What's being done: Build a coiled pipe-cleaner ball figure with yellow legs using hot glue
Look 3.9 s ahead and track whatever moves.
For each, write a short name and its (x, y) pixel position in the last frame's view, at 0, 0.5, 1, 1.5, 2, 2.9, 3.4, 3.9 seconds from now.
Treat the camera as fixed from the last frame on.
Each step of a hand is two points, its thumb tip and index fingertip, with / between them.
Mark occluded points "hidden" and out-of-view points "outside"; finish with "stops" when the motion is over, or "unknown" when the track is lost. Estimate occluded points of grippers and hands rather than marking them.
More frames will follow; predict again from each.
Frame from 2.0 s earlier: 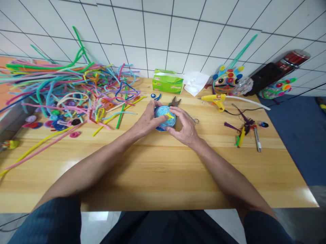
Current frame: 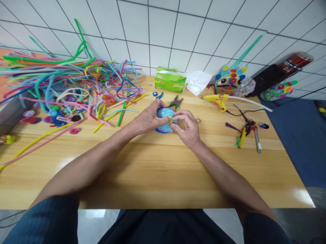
right hand: (169, 123)/(172, 120) (168, 125)/(172, 112) (171, 123)/(170, 119) (164, 127)/(171, 115) (167, 126)/(169, 114) stops

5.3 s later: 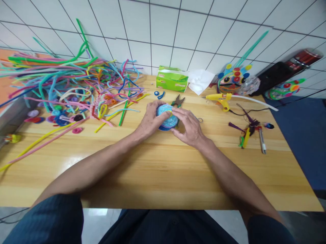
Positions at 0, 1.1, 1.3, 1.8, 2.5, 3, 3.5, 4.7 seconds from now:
left hand: (168, 113)/(166, 106) (168, 114)/(166, 106) (168, 113)/(164, 104) (168, 116)/(168, 108) (168, 115)/(168, 112) (166, 113)/(168, 111) (158, 104)/(158, 97) (163, 127)/(151, 104)
right hand: (171, 127)/(170, 111) (170, 129)/(169, 113) (170, 128)/(169, 113) (169, 128)/(169, 110) (169, 126)/(168, 114) (168, 126)/(169, 112) (182, 112)/(184, 100) (194, 135)/(193, 136)

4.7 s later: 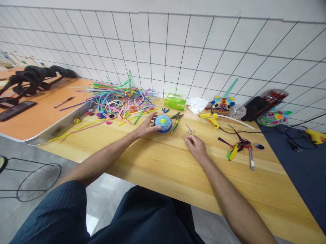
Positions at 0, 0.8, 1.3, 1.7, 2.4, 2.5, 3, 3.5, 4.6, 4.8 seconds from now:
blue coiled pipe-cleaner ball with yellow tip: (163, 123) (177, 123) (174, 120) (177, 120) (175, 118) (175, 117) (175, 119) (175, 121) stops
left hand: (161, 127)/(158, 114) (169, 131)/(174, 121) (161, 123)/(167, 118) (165, 130)/(169, 120) (168, 125)/(170, 114) (169, 125)/(170, 114) (170, 126)/(170, 118) (169, 129)/(172, 115) (173, 134)/(173, 115) (175, 130)/(174, 116)
right hand: (185, 140)/(185, 142) (180, 123)/(178, 121) (169, 125)/(179, 117) (173, 124)/(183, 116) (176, 124)/(182, 116) (177, 122)/(182, 115) (177, 121)/(180, 113) (182, 116)/(184, 122) (177, 134)/(183, 123) (181, 134)/(182, 125)

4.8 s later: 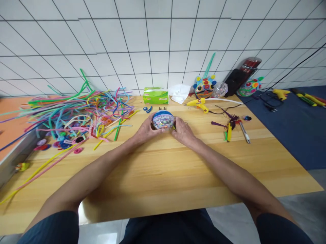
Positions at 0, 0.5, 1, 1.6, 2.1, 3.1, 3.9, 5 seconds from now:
right hand: (173, 130)/(171, 120) (166, 132)/(170, 110) (163, 130)/(170, 109) (172, 129)/(173, 114) (167, 130)/(173, 112) (167, 129)/(171, 113) (165, 130)/(172, 110) (164, 128)/(171, 112)

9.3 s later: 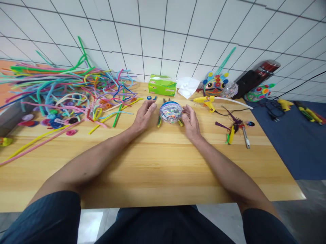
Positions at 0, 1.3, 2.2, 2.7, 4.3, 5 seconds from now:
bunch of multicolored pipe cleaners: (69, 83) (69, 83) (69, 83) (66, 90) (55, 85) (56, 85)
left hand: (156, 104)/(155, 104) (174, 141)/(181, 142) (93, 90)/(93, 84) (104, 101)/(105, 92) (94, 78)/(92, 76) (91, 79)/(90, 76)

